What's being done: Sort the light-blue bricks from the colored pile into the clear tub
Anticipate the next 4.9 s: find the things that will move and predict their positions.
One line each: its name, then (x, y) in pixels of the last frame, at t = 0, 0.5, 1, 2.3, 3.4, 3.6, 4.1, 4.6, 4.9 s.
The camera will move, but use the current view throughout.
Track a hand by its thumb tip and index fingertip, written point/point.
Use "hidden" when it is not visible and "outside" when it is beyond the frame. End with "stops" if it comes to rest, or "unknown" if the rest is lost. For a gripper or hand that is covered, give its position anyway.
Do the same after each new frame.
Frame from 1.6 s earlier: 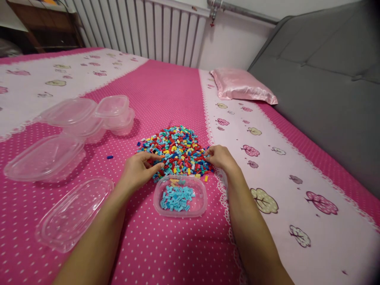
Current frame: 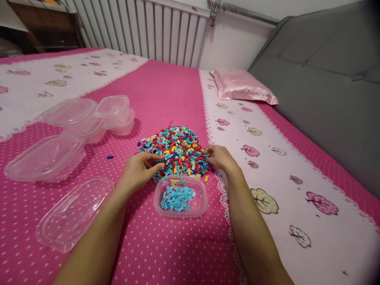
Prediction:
left hand: (165, 164)/(162, 161) (165, 164)/(162, 160) (165, 164)/(162, 161) (165, 164)/(162, 160) (165, 169)/(169, 164) stops
right hand: (208, 160)/(204, 155) (210, 158)/(205, 157) (210, 157)/(205, 155) (195, 157)/(194, 156) (195, 153)/(191, 151) (200, 153)/(197, 151) (196, 147)/(187, 146) (197, 149)/(193, 147) (198, 147)/(196, 146)

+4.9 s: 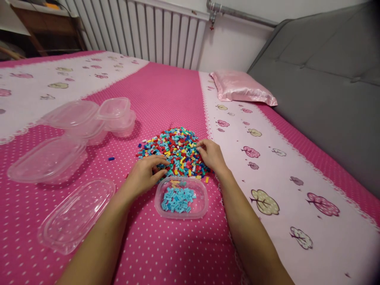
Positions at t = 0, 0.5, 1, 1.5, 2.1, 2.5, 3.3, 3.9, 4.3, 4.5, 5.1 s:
right hand: (199, 148)/(196, 147) (206, 139)/(205, 144) (197, 152)/(195, 150) (195, 153)/(194, 149) (194, 154)/(194, 152) (202, 140)/(205, 140) (192, 153)/(190, 152) (199, 141)/(202, 140) (206, 138)/(204, 140) (199, 145)/(199, 147) (197, 164)/(196, 161)

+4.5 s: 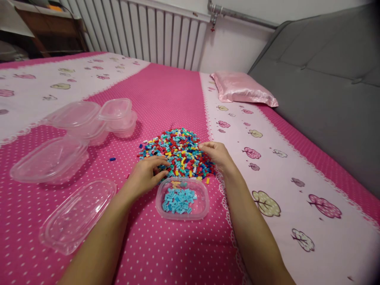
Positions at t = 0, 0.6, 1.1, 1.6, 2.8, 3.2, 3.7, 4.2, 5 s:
light-blue brick: (203, 148) (195, 151) (187, 154) (182, 166) hidden hidden hidden hidden hidden
light-blue brick: hidden hidden hidden hidden hidden hidden (184, 160) (199, 144) (192, 164)
left hand: (168, 171)/(170, 167) (167, 171)/(170, 167) (167, 171)/(170, 167) (167, 171)/(170, 167) (166, 172)/(167, 158) (165, 172)/(170, 162) stops
right hand: (199, 146)/(200, 148) (198, 165)/(197, 162) (194, 155)/(193, 151) (193, 157)/(186, 162) (180, 171)/(174, 161) (182, 168)/(178, 165) (187, 163)/(184, 161) (200, 144)/(202, 141) (190, 165)/(193, 165)

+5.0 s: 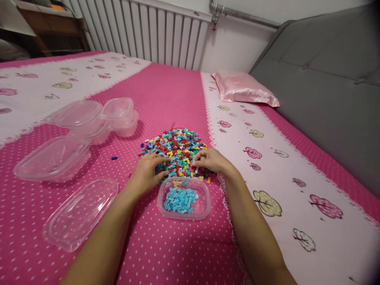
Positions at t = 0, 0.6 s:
left hand: (167, 171)/(170, 160) (128, 196)/(126, 175)
right hand: (191, 164)/(194, 164) (216, 214)/(208, 193)

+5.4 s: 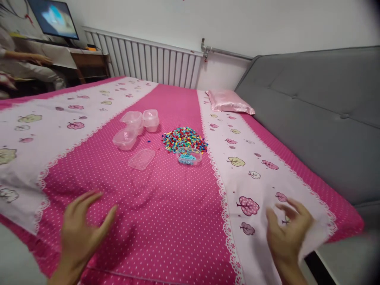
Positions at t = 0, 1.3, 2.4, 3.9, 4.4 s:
left hand: (124, 193)/(111, 176) (174, 133)/(174, 132) (177, 138)/(181, 137) (172, 135)/(173, 135) (181, 143)/(183, 142)
right hand: (258, 196)/(276, 184) (192, 141)/(190, 140) (186, 137)/(181, 134) (189, 134)/(187, 135) (188, 139)/(182, 136)

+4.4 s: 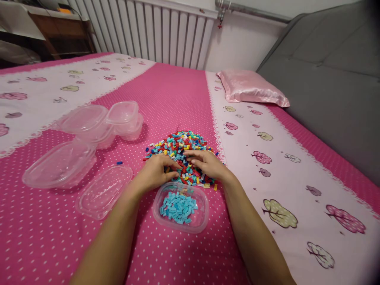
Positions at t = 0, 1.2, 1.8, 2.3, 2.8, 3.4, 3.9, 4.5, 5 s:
light-blue brick: hidden hidden hidden hidden hidden hidden hidden (196, 164) (192, 183)
left hand: (178, 172)/(181, 169) (169, 159)/(172, 156) (166, 155)/(167, 152) (165, 149)/(159, 147) (181, 146)/(183, 139) (172, 144)/(180, 152) (161, 164)/(159, 165) (163, 174)/(163, 173) (162, 173)/(161, 172)
right hand: (191, 161)/(180, 156) (187, 162)/(183, 161) (213, 154)/(214, 147) (206, 147)/(205, 151) (197, 144)/(192, 140) (204, 148)/(195, 146) (209, 169)/(208, 166) (197, 164)/(194, 164) (201, 173)/(194, 165)

